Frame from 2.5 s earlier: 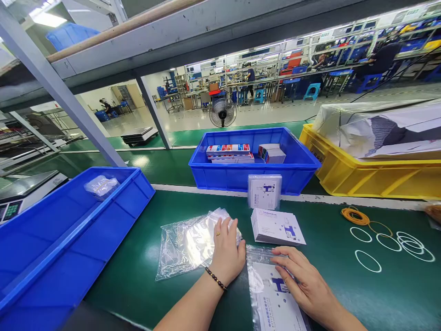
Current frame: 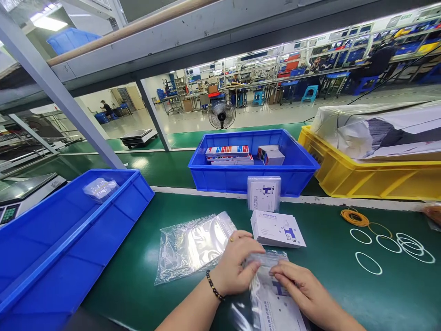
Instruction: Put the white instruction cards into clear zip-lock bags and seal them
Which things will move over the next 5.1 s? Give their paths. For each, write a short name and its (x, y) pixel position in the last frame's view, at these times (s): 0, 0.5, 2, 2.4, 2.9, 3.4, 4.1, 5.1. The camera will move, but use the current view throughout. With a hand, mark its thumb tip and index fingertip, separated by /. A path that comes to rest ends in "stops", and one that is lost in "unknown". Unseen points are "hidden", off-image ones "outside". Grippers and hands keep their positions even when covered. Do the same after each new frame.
clear zip-lock bag: (270, 296) (278, 294) (280, 302) (279, 301) (276, 299) (275, 299) (274, 294) (271, 293)
white instruction card: (279, 228) (279, 228) (287, 244) (278, 294) (279, 312) (277, 310) (277, 299) (276, 297)
left hand: (261, 265)/(265, 259) (265, 267)/(255, 278) (273, 289)/(273, 291) (275, 278)/(273, 282) (273, 269)/(264, 267) (271, 269)/(264, 271) (263, 256)/(263, 260) (227, 239)/(234, 242)
right hand: (275, 272)/(271, 282) (294, 250)/(286, 237) (307, 242)/(304, 233) (283, 262)/(284, 271) (278, 271)/(269, 261) (275, 267)/(285, 280) (280, 263)/(274, 269) (278, 264)/(271, 263)

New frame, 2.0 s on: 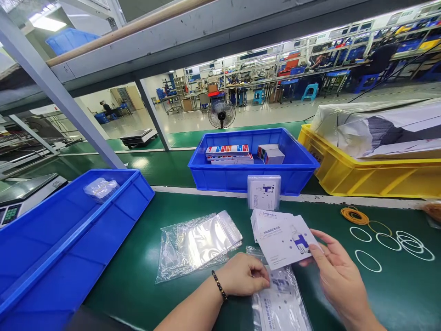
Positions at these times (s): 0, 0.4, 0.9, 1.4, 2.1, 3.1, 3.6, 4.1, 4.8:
clear zip-lock bag: (279, 299) (278, 297) (275, 296) (274, 295) (272, 291) (270, 290) (275, 299) stops
white instruction card: (287, 242) (277, 291) (278, 308) (276, 307) (277, 296) (275, 294) (278, 301) stops
clear zip-lock bag: hidden hidden hidden hidden hidden (201, 239) (249, 262) (251, 273) (251, 276)
left hand: (272, 286)/(272, 288) (275, 275)/(272, 280) (273, 266)/(264, 265) (270, 267)/(264, 268) (262, 254)/(263, 258) (228, 238)/(234, 241) (270, 278)/(272, 282) (243, 237)/(247, 242) (217, 223)/(209, 208)
right hand: (307, 239)/(304, 231) (282, 260)/(284, 269) (278, 268)/(268, 259) (274, 265)/(284, 277) (280, 260)/(274, 267) (278, 262)/(271, 261) (272, 264)/(257, 252) (275, 263)/(261, 251) (274, 261)/(261, 253)

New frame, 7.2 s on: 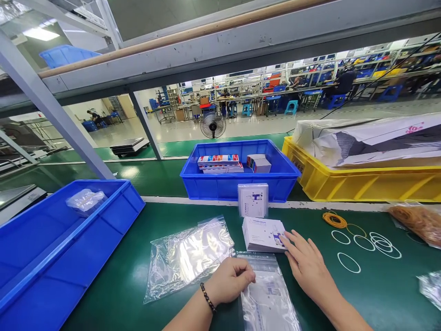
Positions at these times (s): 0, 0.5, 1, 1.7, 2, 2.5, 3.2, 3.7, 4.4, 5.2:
clear zip-lock bag: (267, 299) (268, 296) (269, 308) (271, 317) (269, 309) (270, 306) (266, 305) (264, 297) (269, 309) (269, 309)
white instruction card: (265, 233) (268, 232) (265, 256) (275, 271) (267, 314) (270, 315) (269, 318) (268, 305) (271, 318) (271, 318)
clear zip-lock bag: hidden hidden hidden hidden hidden hidden hidden (192, 251) (260, 289) (243, 292)
left hand: (257, 274)/(252, 284) (255, 258)/(252, 278) (246, 250)/(256, 267) (263, 285)/(262, 289) (260, 274)/(259, 281) (261, 269)/(251, 275) (260, 280)/(257, 283) (228, 258)/(225, 232) (259, 306)/(264, 319) (258, 271)/(253, 284)
right hand: (289, 250)/(278, 238) (292, 249)/(280, 239) (290, 263)/(280, 233) (283, 253)/(277, 248) (266, 278)/(272, 295) (269, 275)/(260, 260) (260, 274)/(267, 289) (269, 268)/(262, 260) (260, 268)/(251, 275) (257, 283)/(254, 289)

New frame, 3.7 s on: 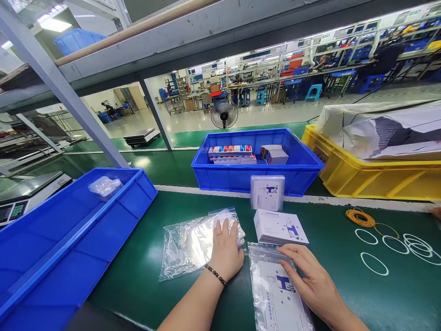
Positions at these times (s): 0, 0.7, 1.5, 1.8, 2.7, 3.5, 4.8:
clear zip-lock bag: (278, 290) (283, 301) (283, 301) (283, 301) hidden hidden hidden
white instruction card: (283, 298) (285, 310) (285, 310) (285, 310) hidden hidden hidden
clear zip-lock bag: (203, 239) (272, 281) (255, 282) (256, 283) (270, 289) (279, 285) (280, 286)
left hand: (239, 248)/(236, 223) (271, 297)/(277, 309) (271, 263)/(265, 275) (273, 268)/(271, 273) (262, 256)/(257, 266) (262, 261)/(255, 268) (258, 238)/(260, 255)
right hand: (283, 261)/(276, 253) (274, 261)/(263, 266) (269, 275)/(267, 280) (271, 273)/(263, 270) (274, 273)/(267, 263) (295, 251)/(289, 232) (292, 245)/(286, 239)

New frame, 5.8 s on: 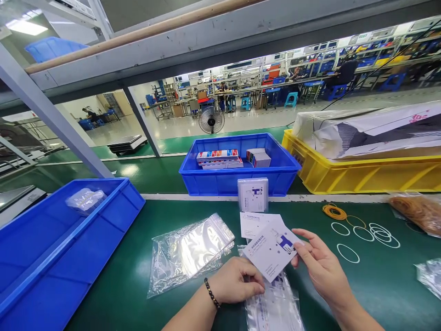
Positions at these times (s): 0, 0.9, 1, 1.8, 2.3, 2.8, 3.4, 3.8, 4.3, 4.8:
clear zip-lock bag: (272, 302) (270, 298) (269, 298) (260, 285) (262, 284) (261, 284) (265, 296) (265, 296) hidden hidden
white instruction card: (273, 249) (267, 309) (266, 308) (263, 292) (263, 289) (263, 289) (267, 303) (267, 303) hidden hidden
clear zip-lock bag: hidden hidden hidden (195, 244) (197, 244) (196, 244) (253, 273) (255, 286) (265, 294) (265, 289)
left hand: (265, 287)/(266, 292) (264, 267)/(254, 270) (261, 266)/(253, 270) (239, 245)/(242, 250) (218, 247)/(222, 243) (217, 244)/(223, 243) (263, 278)/(266, 283) (256, 260)/(256, 275) (258, 276)/(250, 286) (256, 268)/(259, 264)
right hand: (296, 240)/(289, 231) (271, 269)/(266, 270) (269, 268)/(261, 260) (268, 263)/(263, 263) (272, 260)/(268, 258) (271, 260)/(266, 260) (266, 267)/(249, 251) (259, 273)/(250, 263) (270, 260)/(270, 272) (266, 270)/(264, 284)

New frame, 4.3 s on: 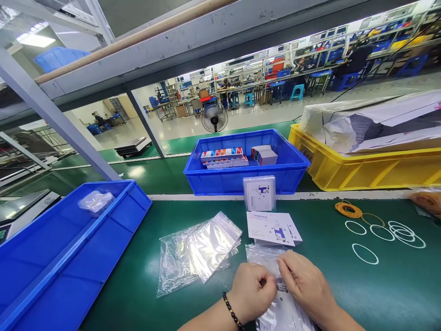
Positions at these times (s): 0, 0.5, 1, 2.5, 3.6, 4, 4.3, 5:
clear zip-lock bag: (276, 296) (276, 292) (275, 290) (282, 305) (276, 293) (277, 293) (279, 295) (277, 289)
white instruction card: (271, 227) (271, 227) (271, 227) (287, 257) (277, 304) (279, 305) (282, 307) (281, 297)
left hand: (268, 277)/(259, 288) (265, 269)/(268, 265) (259, 251)/(254, 271) (277, 281)/(275, 286) (267, 258)/(259, 263) (270, 264)/(263, 264) (267, 267)/(263, 272) (249, 246)/(253, 242)
right hand: (280, 261)/(280, 273) (276, 271)/(275, 285) (286, 248)/(280, 232) (305, 241)/(301, 231) (278, 268)/(270, 256) (276, 263)/(287, 277) (274, 264)/(280, 278) (282, 257)/(279, 264)

